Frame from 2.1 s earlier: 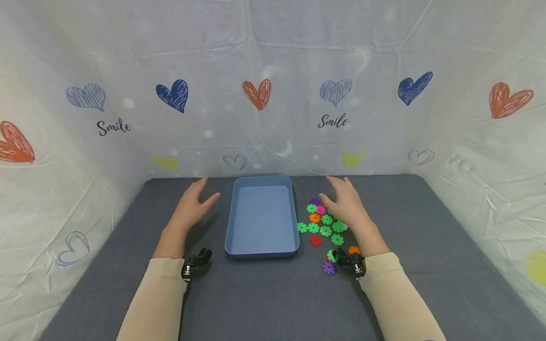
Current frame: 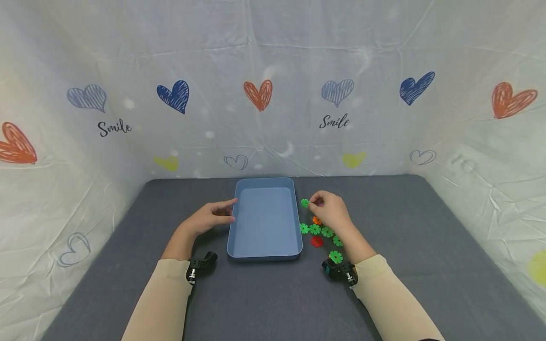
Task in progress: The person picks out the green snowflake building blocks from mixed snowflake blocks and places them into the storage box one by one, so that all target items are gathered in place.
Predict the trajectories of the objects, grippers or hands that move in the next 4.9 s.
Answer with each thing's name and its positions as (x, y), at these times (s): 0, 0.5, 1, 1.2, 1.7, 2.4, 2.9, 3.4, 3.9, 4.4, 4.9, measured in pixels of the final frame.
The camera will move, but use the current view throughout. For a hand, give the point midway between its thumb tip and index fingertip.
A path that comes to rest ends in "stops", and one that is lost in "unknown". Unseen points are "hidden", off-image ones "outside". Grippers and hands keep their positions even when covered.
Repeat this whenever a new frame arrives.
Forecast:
green snowflake block: (305, 204) (291, 201) (264, 221) (254, 234) (247, 252) (242, 253) stops
green snowflake block: hidden hidden (333, 214) (333, 214) (333, 214) (333, 214) (333, 214) (333, 214) (333, 213) (326, 200) (291, 192)
right hand: (308, 205) (292, 198) (265, 219) (255, 232) (248, 250) (246, 246) (281, 209) (325, 200) (333, 213) (324, 201) (289, 193)

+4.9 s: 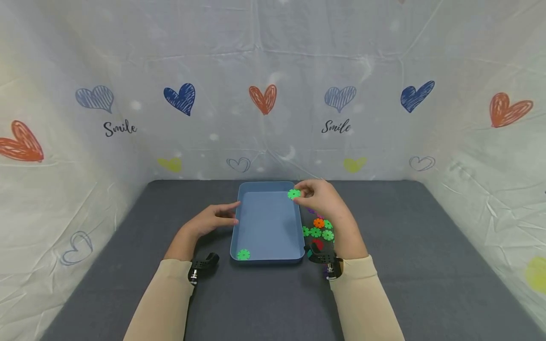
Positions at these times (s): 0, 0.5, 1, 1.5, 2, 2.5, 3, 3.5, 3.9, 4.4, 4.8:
green snowflake block: (293, 194) (254, 212) (246, 237) (244, 242) stops
green snowflake block: (306, 231) (306, 231) (306, 231) (306, 231) (306, 231) (306, 231) (306, 229) (311, 198) (283, 188) (252, 213) (244, 229)
right hand: (292, 195) (252, 215) (242, 239) (243, 235) (280, 200) (310, 211) (305, 232) (310, 200) (282, 187) (251, 212) (245, 225)

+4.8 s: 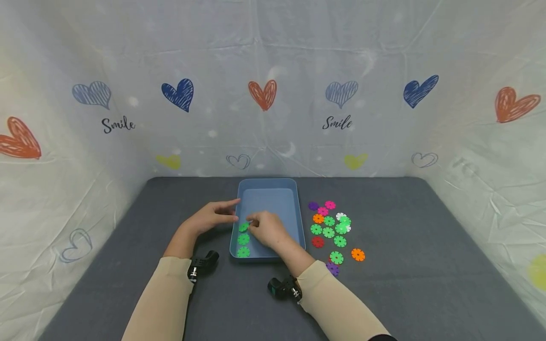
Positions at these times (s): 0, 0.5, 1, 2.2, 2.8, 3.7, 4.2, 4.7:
green snowflake block: (346, 221) (346, 221) hidden (346, 223) (341, 207) (266, 204) (255, 218) (246, 216)
right hand: (245, 223) (252, 214) (304, 182) (345, 220) (342, 207) (267, 202) (256, 214) (256, 212)

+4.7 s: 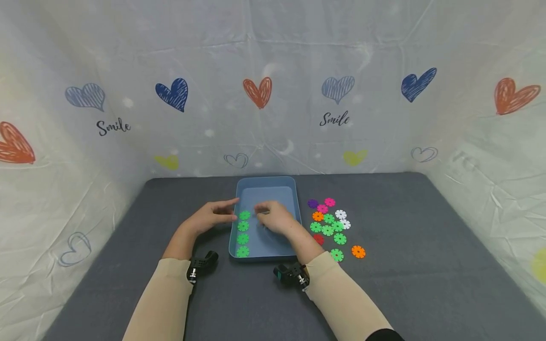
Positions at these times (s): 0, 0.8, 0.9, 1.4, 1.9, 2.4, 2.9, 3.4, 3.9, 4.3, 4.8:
green snowflake block: (328, 219) (328, 219) (328, 218) (329, 209) (326, 200) (284, 180) (251, 202) (244, 207) stops
right hand: (254, 212) (321, 213) (325, 219) (327, 212) (324, 199) (285, 179) (249, 201) (243, 202) (279, 198) (316, 226) (318, 225)

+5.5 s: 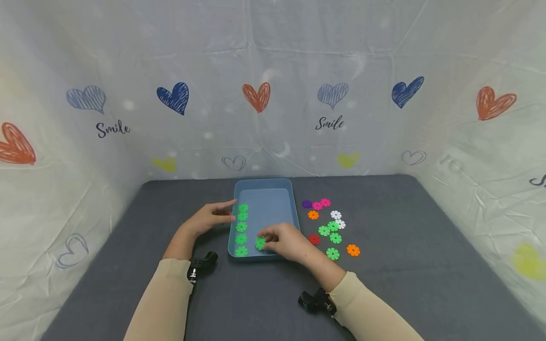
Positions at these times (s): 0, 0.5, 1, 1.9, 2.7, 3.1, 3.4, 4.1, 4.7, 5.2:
green snowflake block: (261, 243) (254, 252) stops
green snowflake block: (324, 230) (324, 230) (324, 230) (307, 206) (262, 236) (256, 238) stops
green snowflake block: (334, 226) (334, 226) (334, 226) (334, 226) (334, 226) (334, 226) (334, 226) (334, 226) (334, 222) (298, 201)
right hand: (258, 242) (256, 245) (316, 220) (306, 210) (262, 235) (257, 231) (257, 230) (315, 208) (333, 225) (299, 204)

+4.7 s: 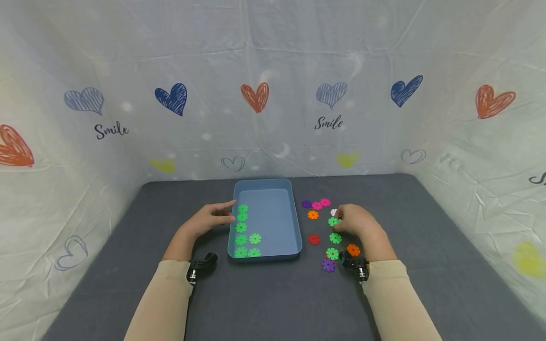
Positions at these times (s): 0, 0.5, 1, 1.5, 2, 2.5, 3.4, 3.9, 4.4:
green snowflake block: (334, 222) (297, 201) (260, 226) (252, 227) stops
green snowflake block: (335, 238) (335, 238) (335, 238) (335, 238) (337, 239) (332, 233) (285, 192) (256, 214) (252, 216)
right hand: (333, 225) (298, 204) (258, 225) (265, 211) (330, 235) (328, 233) (281, 193) (251, 213) (270, 207)

